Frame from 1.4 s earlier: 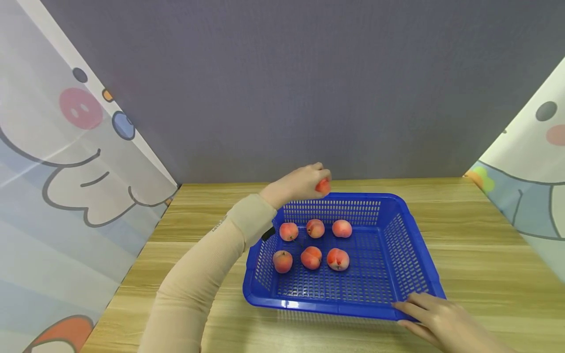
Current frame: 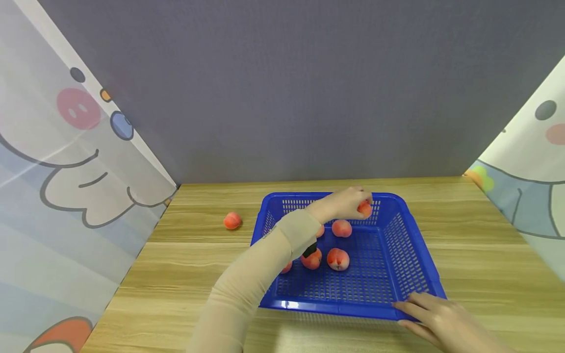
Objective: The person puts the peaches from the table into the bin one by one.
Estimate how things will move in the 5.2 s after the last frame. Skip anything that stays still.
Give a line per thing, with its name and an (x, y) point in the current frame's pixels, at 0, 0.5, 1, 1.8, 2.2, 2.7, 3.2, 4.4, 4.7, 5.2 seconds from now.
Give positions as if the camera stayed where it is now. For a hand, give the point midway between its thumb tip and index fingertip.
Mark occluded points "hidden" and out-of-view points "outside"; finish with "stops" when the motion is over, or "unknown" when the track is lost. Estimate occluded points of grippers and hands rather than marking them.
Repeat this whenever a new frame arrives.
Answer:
red-pink peach: (364, 209) (370, 219) (375, 224) (373, 230) (372, 232) stops
left hand: (373, 212) (379, 222) (383, 227) (380, 234) (380, 236) (380, 237) (380, 236) (373, 234) (373, 232) (365, 228)

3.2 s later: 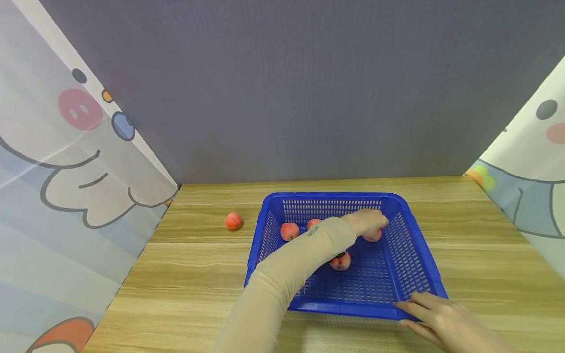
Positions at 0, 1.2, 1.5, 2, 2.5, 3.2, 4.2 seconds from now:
left hand: (381, 236) (375, 234) (374, 231) (366, 228) (341, 221) (294, 205) (245, 205)

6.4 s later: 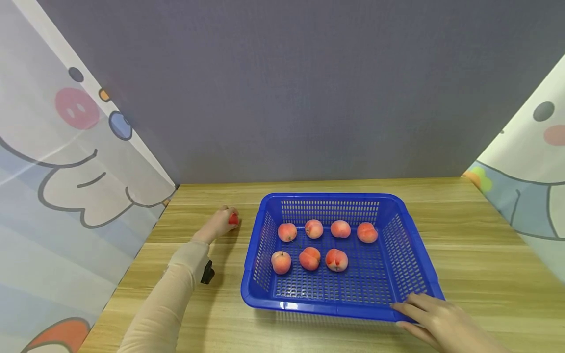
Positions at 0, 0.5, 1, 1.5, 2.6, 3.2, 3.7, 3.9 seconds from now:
red-pink peach: (232, 219) (232, 219) (232, 214) (233, 210) (244, 199) (267, 192) (291, 191) (304, 191)
left hand: (233, 223) (233, 222) (233, 219) (236, 214) (246, 202) (270, 197) (295, 197) (307, 197)

